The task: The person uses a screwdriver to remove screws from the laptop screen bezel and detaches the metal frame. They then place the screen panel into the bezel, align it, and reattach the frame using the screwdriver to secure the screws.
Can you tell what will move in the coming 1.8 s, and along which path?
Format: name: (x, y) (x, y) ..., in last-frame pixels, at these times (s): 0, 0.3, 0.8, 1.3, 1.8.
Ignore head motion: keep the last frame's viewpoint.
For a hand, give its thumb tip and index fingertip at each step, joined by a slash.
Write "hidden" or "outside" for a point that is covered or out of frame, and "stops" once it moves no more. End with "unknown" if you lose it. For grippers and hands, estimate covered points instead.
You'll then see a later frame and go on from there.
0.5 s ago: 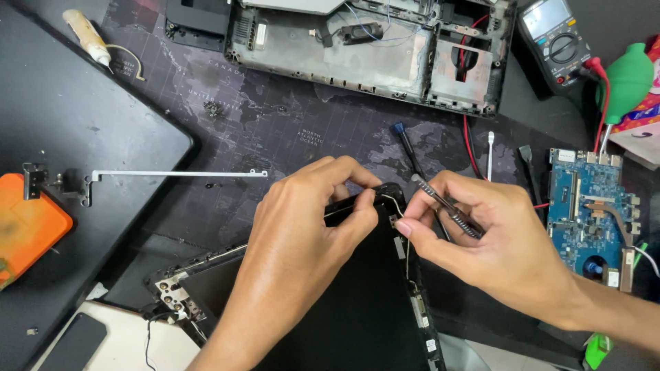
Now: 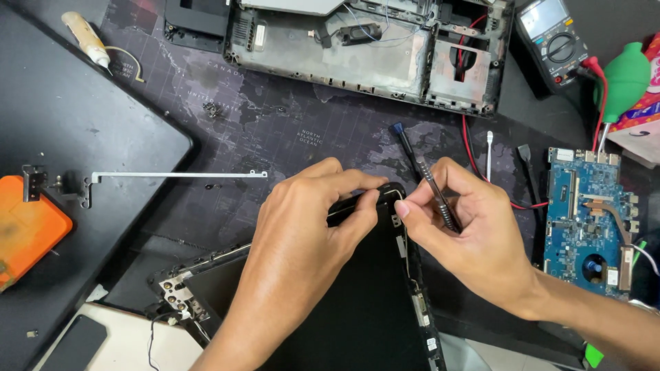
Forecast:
black and silver precision screwdriver: (438, 197) (434, 191) (444, 173) (435, 168) (415, 162)
left hand: (372, 200)/(376, 178) (383, 198)/(374, 184) (385, 198)/(366, 193) (383, 198)/(362, 191) (383, 198)/(358, 192)
right hand: (402, 213)/(417, 211) (396, 215)/(410, 210) (406, 199)/(395, 190) (401, 202)/(397, 194) (397, 203)/(399, 197)

